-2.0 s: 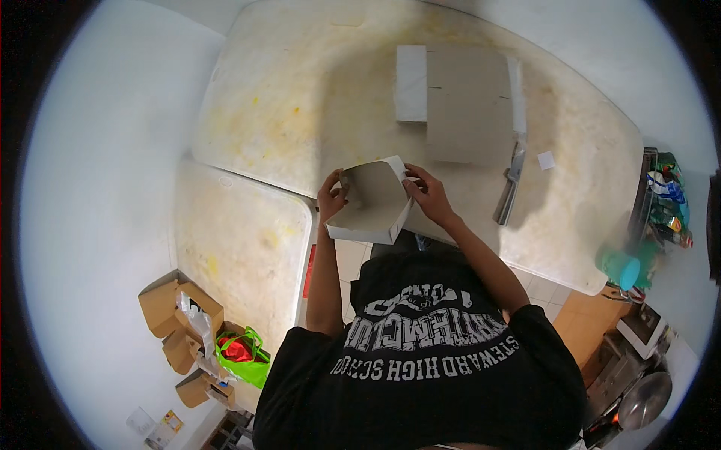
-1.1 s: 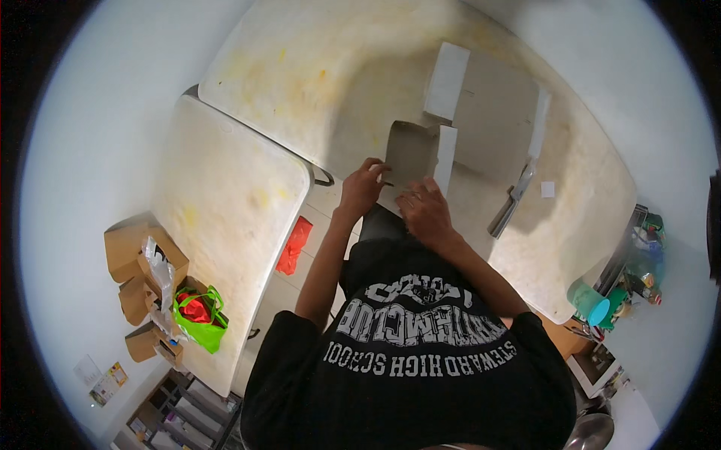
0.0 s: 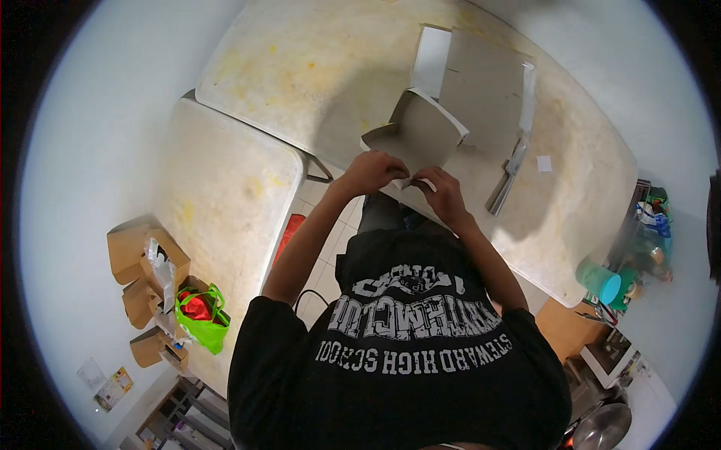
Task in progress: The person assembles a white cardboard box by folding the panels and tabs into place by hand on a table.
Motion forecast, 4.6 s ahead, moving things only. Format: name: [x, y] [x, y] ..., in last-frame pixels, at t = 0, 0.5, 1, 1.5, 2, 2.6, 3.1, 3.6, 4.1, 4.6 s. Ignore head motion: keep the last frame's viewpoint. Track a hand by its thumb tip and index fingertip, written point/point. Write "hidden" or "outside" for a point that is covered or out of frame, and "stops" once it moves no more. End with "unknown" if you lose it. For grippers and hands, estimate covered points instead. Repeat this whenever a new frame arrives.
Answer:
partly folded white cardboard box: [417, 137] [422, 140] [416, 145] [414, 142] [411, 143] [422, 149] [443, 175] stops
left hand: [403, 174]/[403, 174] [400, 187]/[400, 182] [395, 193]/[395, 188] [395, 187]/[395, 184] [399, 194]/[398, 189] [424, 199]/[428, 178] [425, 181]/[414, 156] stops
right hand: [418, 183]/[418, 175] [415, 189]/[414, 182] [411, 197]/[409, 190] [410, 192]/[409, 187] [413, 195]/[409, 191] [439, 193]/[439, 189] [444, 197]/[442, 191] [442, 197]/[440, 191] stops

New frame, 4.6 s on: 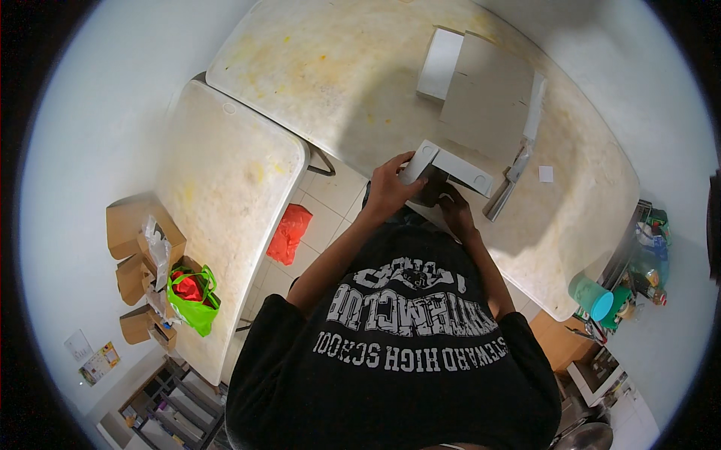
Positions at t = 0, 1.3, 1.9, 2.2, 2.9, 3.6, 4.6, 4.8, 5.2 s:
partly folded white cardboard box: [443, 174] [411, 138] stops
left hand: [424, 178]/[413, 152] [407, 180]/[406, 176] [405, 181]/[406, 176] [408, 182]/[409, 175] [406, 185]/[408, 172] [399, 173]/[399, 163] [384, 178]/[385, 170] stops
right hand: [440, 201]/[437, 197] [425, 181]/[418, 178] [426, 183]/[419, 180] [428, 181]/[420, 179] [423, 181]/[419, 179] [425, 181]/[421, 175] [415, 175]/[410, 168] [413, 173]/[407, 166] [413, 168]/[407, 160]

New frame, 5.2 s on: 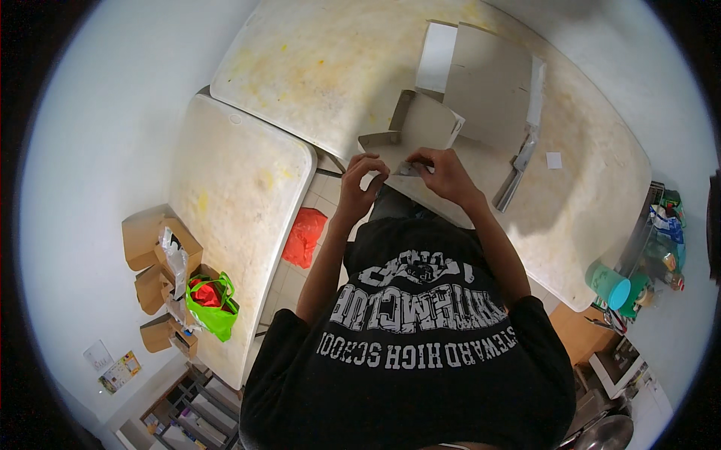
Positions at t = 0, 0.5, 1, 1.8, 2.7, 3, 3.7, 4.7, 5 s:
partly folded white cardboard box: [413, 133] [410, 134] [407, 138] [376, 155] [378, 151] [374, 152] stops
left hand: [386, 173]/[384, 166] [403, 179]/[403, 172] [423, 172]/[423, 167] [424, 172]/[416, 163] [429, 167]/[417, 162] [422, 164]/[413, 161] [421, 167]/[413, 170] [421, 168]/[411, 171] [421, 166]/[407, 166]
right hand: [418, 163]/[411, 156] [413, 170]/[409, 165] [435, 171]/[437, 172] [429, 174]/[431, 171] [431, 170]/[430, 170] [431, 167]/[430, 167] [425, 169]/[424, 168] stops

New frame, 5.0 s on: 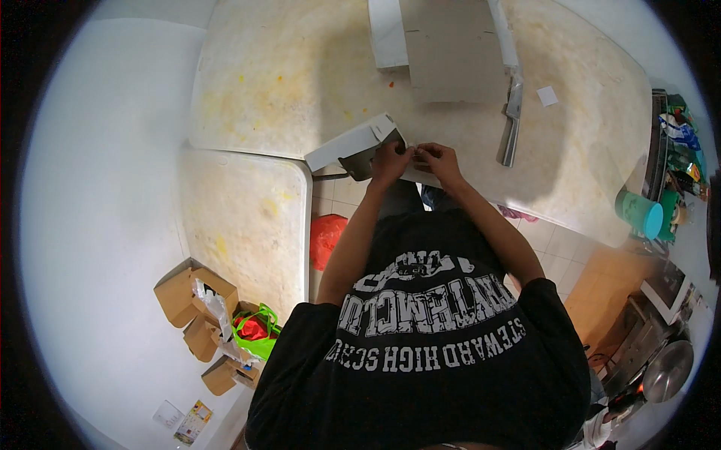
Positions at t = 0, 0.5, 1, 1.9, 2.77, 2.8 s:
partly folded white cardboard box: [358, 147] [360, 161] [361, 151] [362, 161] [360, 145] [359, 144]
left hand: [414, 145]/[400, 149] [412, 147]/[397, 141] [412, 141]/[410, 150] [411, 142]/[407, 150] [417, 138]/[394, 134] [417, 137]/[392, 130]

